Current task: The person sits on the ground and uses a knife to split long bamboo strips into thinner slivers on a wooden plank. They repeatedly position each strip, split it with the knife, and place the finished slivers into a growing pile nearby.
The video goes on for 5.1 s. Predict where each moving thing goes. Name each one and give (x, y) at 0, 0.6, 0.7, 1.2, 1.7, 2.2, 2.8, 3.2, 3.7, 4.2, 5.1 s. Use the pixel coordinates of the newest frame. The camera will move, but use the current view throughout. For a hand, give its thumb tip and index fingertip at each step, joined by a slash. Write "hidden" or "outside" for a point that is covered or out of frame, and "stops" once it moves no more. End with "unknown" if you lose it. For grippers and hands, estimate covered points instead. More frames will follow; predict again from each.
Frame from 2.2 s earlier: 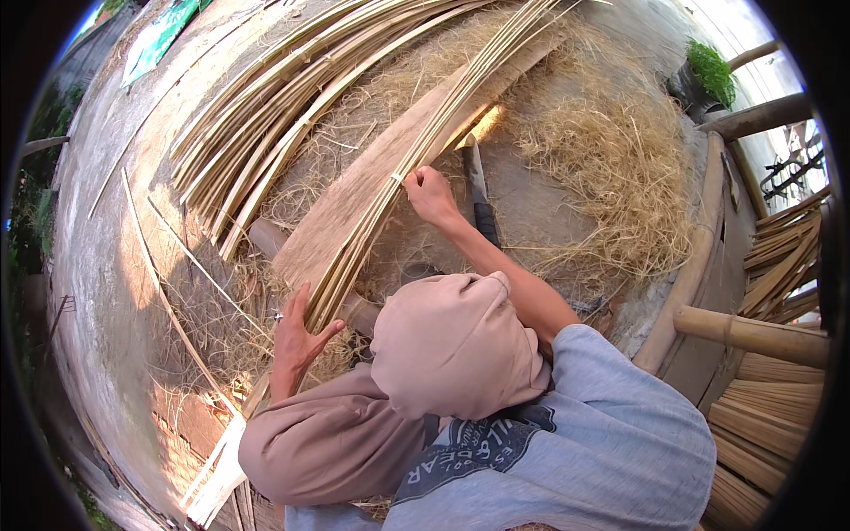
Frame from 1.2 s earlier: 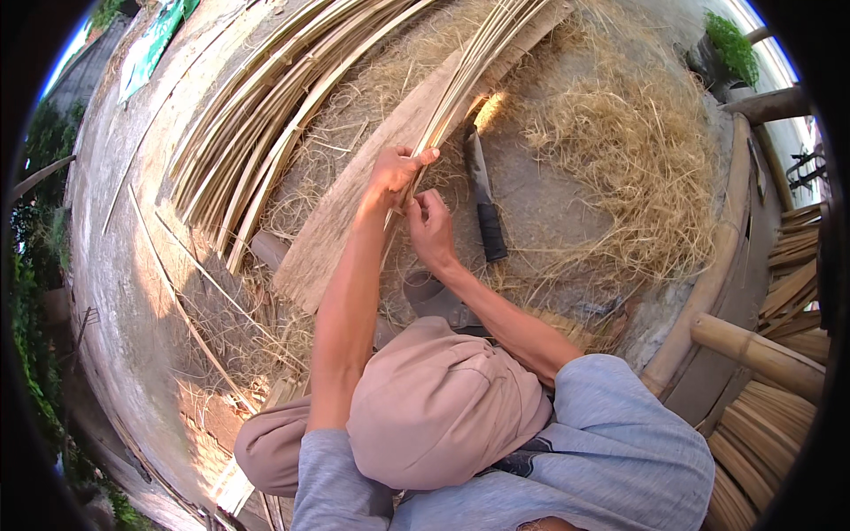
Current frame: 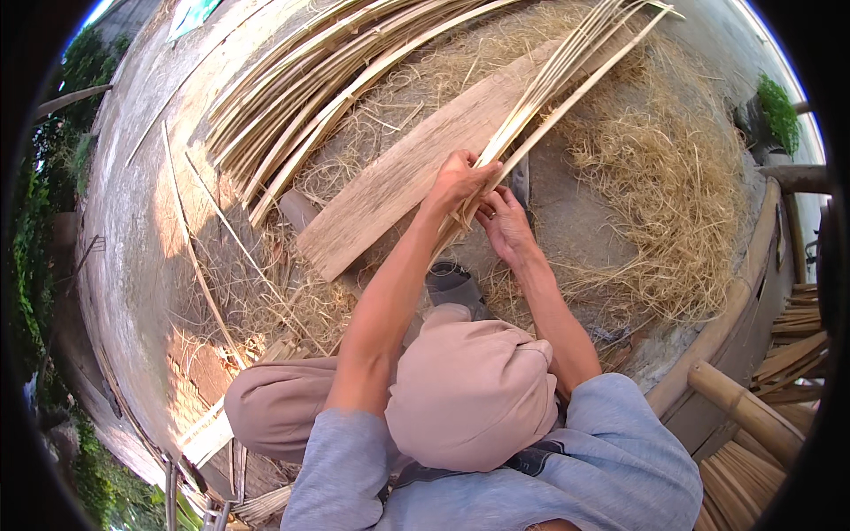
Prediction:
bundle of bamboo strips: (474, 179) (495, 185) (493, 185) (450, 188) (405, 197) (403, 204) (411, 195) (411, 198) (422, 187) (421, 184) (418, 131)
single long bamboo strip: (511, 162) (517, 189) (514, 194) (497, 174) (450, 172) (440, 183) (464, 165) (463, 168) (457, 175) (467, 163) (467, 114)
thin knotted bamboo tie: (464, 216) (472, 227) (468, 228) (427, 219) (382, 210) (412, 209) (407, 198) (406, 207) (435, 187) (446, 189) (682, 167)
left hand: (499, 164)/(481, 168) (518, 177)/(496, 176) (522, 176)/(496, 173) (465, 194)/(450, 189) (423, 197)/(416, 199) (413, 230)/(376, 205) (382, 221)/(379, 210) (382, 225)/(382, 216) (389, 213)/(388, 202) (389, 212)/(384, 198) (332, 204)/(325, 196)
right hand: (484, 190)/(485, 184) (509, 199)/(503, 184) (510, 199)/(504, 180) (474, 173)/(474, 169) (450, 183)/(434, 217) (462, 175)/(453, 181) (470, 176)/(477, 171) (449, 218)/(457, 215) (475, 179)/(477, 184) (485, 199)/(486, 201) (663, 209)/(636, 234)

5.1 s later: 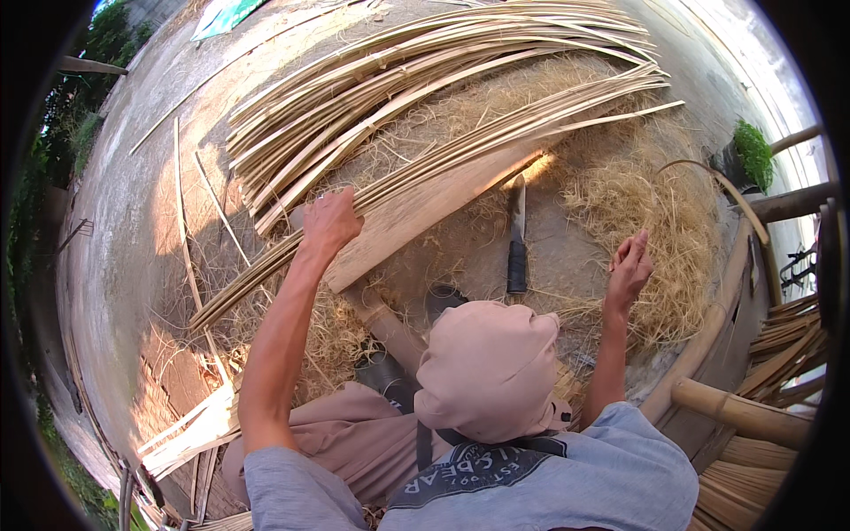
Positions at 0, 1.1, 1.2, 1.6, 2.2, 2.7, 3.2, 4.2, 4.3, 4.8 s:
bundle of bamboo strips: (432, 163) (464, 116) (443, 100) (405, 108) (398, 134) (382, 148) stops
single long bamboo strip: (478, 151) hidden hidden hidden (448, 139) (423, 157) (409, 183) (415, 209) (419, 205) (427, 212)
large black-handled knife: (517, 236) (517, 236) (517, 236) (517, 236) (524, 235) (555, 261) (646, 267) (635, 155) (608, 150) (513, 190)
thin knotted bamboo tie: (657, 186) (533, 262) (533, 262) (533, 262) (550, 225) (572, 248) (611, 276) hidden hidden hidden
left hand: (348, 220)/(342, 212) (273, 334)/(232, 290) (265, 318)/(236, 282) (285, 250)/(267, 231) (287, 260)/(281, 244) (274, 242)/(269, 245) (325, 270)/(317, 258) (371, 272)/(335, 261) (376, 269)/(342, 259) (360, 286)/(348, 309)
right hand: (643, 232)/(621, 256) (533, 67)/(528, 65) (529, 40)/(521, 40) (499, 82)/(517, 84) (510, 268)/(529, 265) (546, 281)/(545, 287) (654, 272)/(631, 263) (668, 183)/(651, 202) (653, 179)/(638, 201) (543, 169)/(544, 196)

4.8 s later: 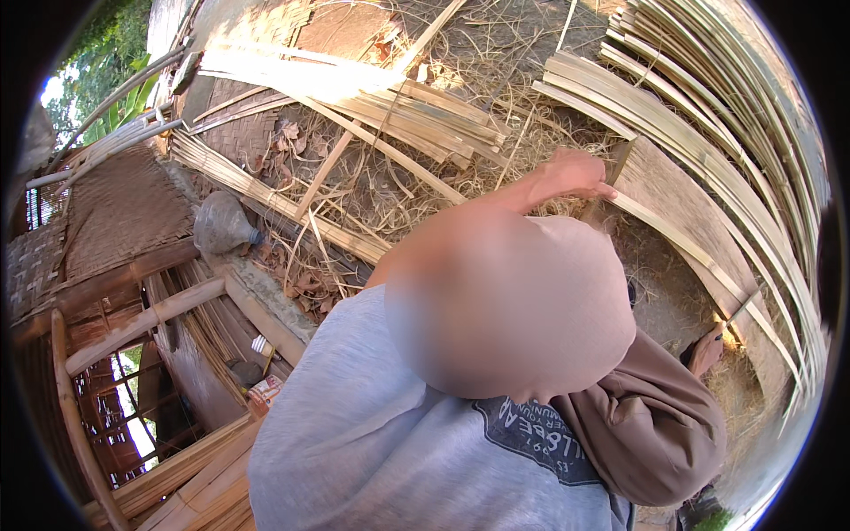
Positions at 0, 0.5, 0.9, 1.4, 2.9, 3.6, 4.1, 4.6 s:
single long bamboo strip: (711, 265) (704, 263) (687, 248) (655, 227) (702, 256) (667, 229) (688, 245) (705, 267)
large black-handled knife: (721, 327) (740, 328) (716, 313) (748, 390) (679, 292) (754, 346) (742, 338) (681, 289)
left hand: (613, 202)/(579, 192) (587, 193)/(554, 192) (527, 162)/(497, 162) (431, 133)/(403, 141) (577, 187)/(550, 181) (485, 147)/(459, 149) (565, 177)/(541, 181) (610, 212)/(580, 207)
right hand: (733, 344)/(712, 350) (704, 308)/(687, 326) (685, 307)/(675, 329) (732, 365)/(710, 373) (642, 283)/(642, 302) (726, 329)/(709, 346) (717, 324)/(701, 343) (641, 283)/(640, 301)

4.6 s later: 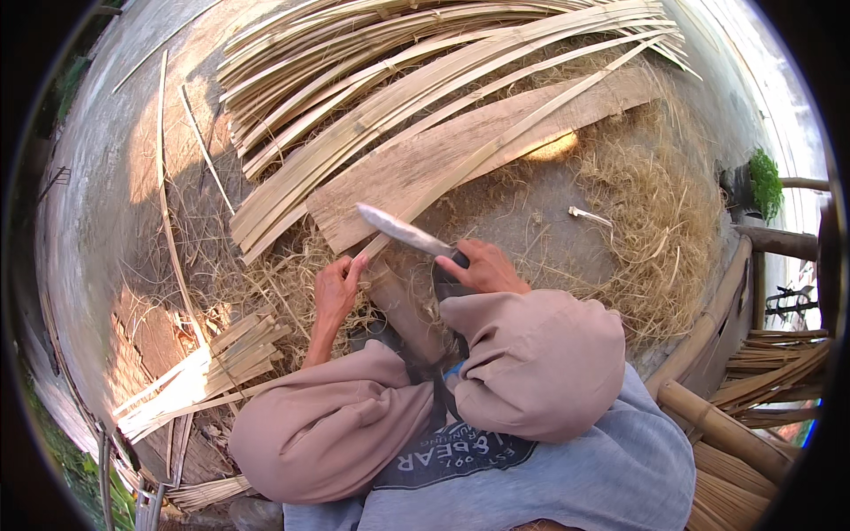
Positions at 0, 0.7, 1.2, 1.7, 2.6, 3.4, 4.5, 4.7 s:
single long bamboo strip: (467, 167) (488, 156) (492, 157) (504, 138) (488, 137) (480, 137) stops
large black-handled knife: (432, 246) (582, 161) (569, 171) (425, 259) (410, 250) (458, 193) (416, 249) (434, 232)
left hand: (367, 255)/(354, 277) (377, 252)/(361, 270) (370, 247)/(364, 271) (402, 142)/(385, 149) (507, 131)/(507, 130) (503, 130)/(494, 131) (506, 134)/(503, 133) (503, 136)/(506, 133)
right hand: (446, 252)/(469, 252) (560, 168)/(565, 196) (563, 179)/(564, 202) (450, 285)/(457, 279) (422, 275)/(423, 265) (452, 240)/(453, 231) (432, 271)/(432, 258) (430, 276)/(433, 256)

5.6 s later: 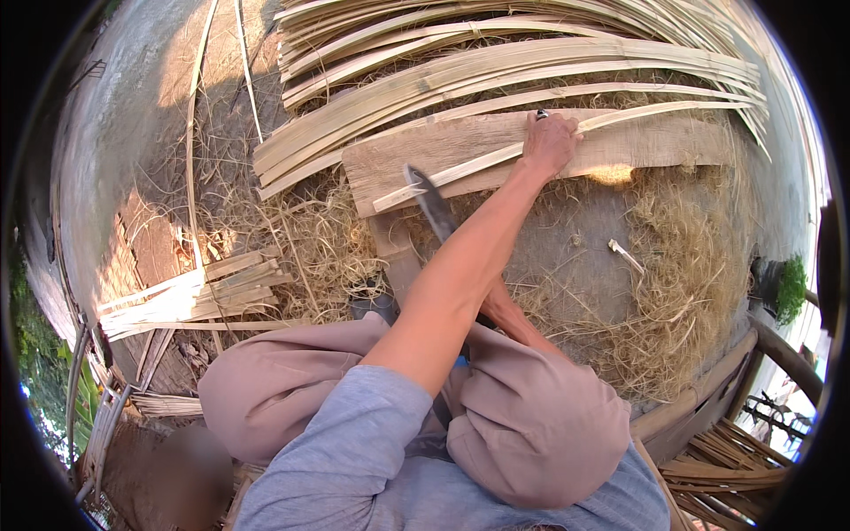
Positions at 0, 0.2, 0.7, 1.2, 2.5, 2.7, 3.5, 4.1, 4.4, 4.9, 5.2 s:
single long bamboo strip: (545, 139) (544, 139) (541, 143) (540, 144) (488, 183) (494, 188) (524, 162) (494, 179) (466, 188) (525, 170) (493, 180)
large black-handled knife: (445, 228) (469, 208) (474, 219) (430, 246) (565, 180) (509, 218) (566, 192) (557, 199) (586, 185) (597, 188) (615, 194)
left hand: (580, 137)/(573, 131) (581, 137)/(572, 132) (574, 136)/(571, 133) (573, 135)/(574, 136) (420, 222)/(398, 245) (421, 226)/(395, 251) (364, 231)/(352, 257) (333, 247)/(312, 272) (292, 276)/(280, 301) (369, 247)/(350, 267) (319, 275)/(305, 294)
right hand: (452, 263)/(458, 242) (451, 261)/(455, 245) (456, 256)/(464, 240) (434, 254)/(446, 269) (555, 196)/(562, 218) (507, 236)/(527, 247) (559, 208)/(562, 230) (536, 218)/(550, 236) (571, 194)/(577, 218) (567, 204)/(576, 221) (592, 198)/(594, 219)

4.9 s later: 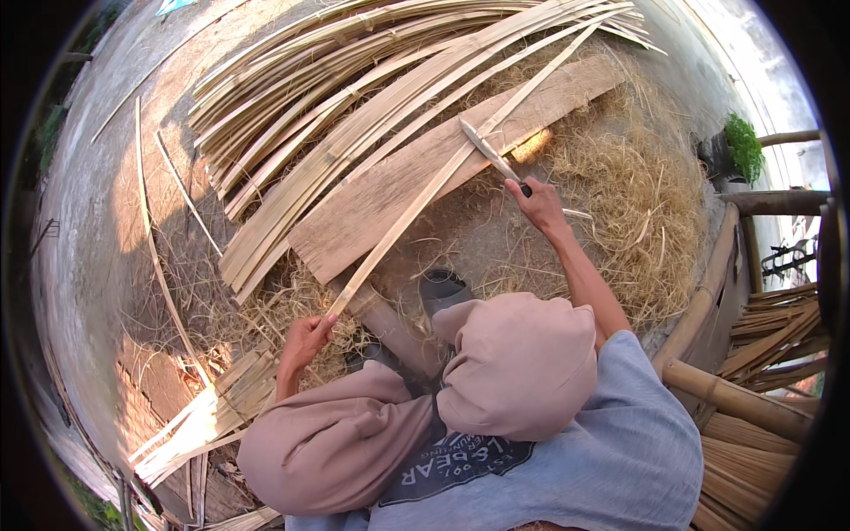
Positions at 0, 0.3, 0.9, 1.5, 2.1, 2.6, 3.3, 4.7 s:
single long bamboo strip: (433, 187) (414, 210) (435, 183) (407, 215) (414, 178) (420, 182) (362, 254) (402, 218)
large black-handled knife: (506, 170) (526, 166) (484, 200) (476, 194) (398, 284) (443, 224) (466, 172) (437, 219)
left hand: (341, 311)/(333, 336) (310, 352)/(305, 374) (332, 293)/(324, 321) (301, 337)/(297, 363) (334, 289)/(334, 300) (340, 297)/(333, 306) (288, 360)/(286, 370) (353, 304)/(343, 287)
right hand: (487, 196)/(504, 207) (507, 180)/(521, 197) (472, 220)/(488, 228) (490, 193)/(507, 207) (415, 283)/(436, 276) (459, 219)/(485, 225) (471, 179)/(494, 194) (441, 236)/(461, 243)

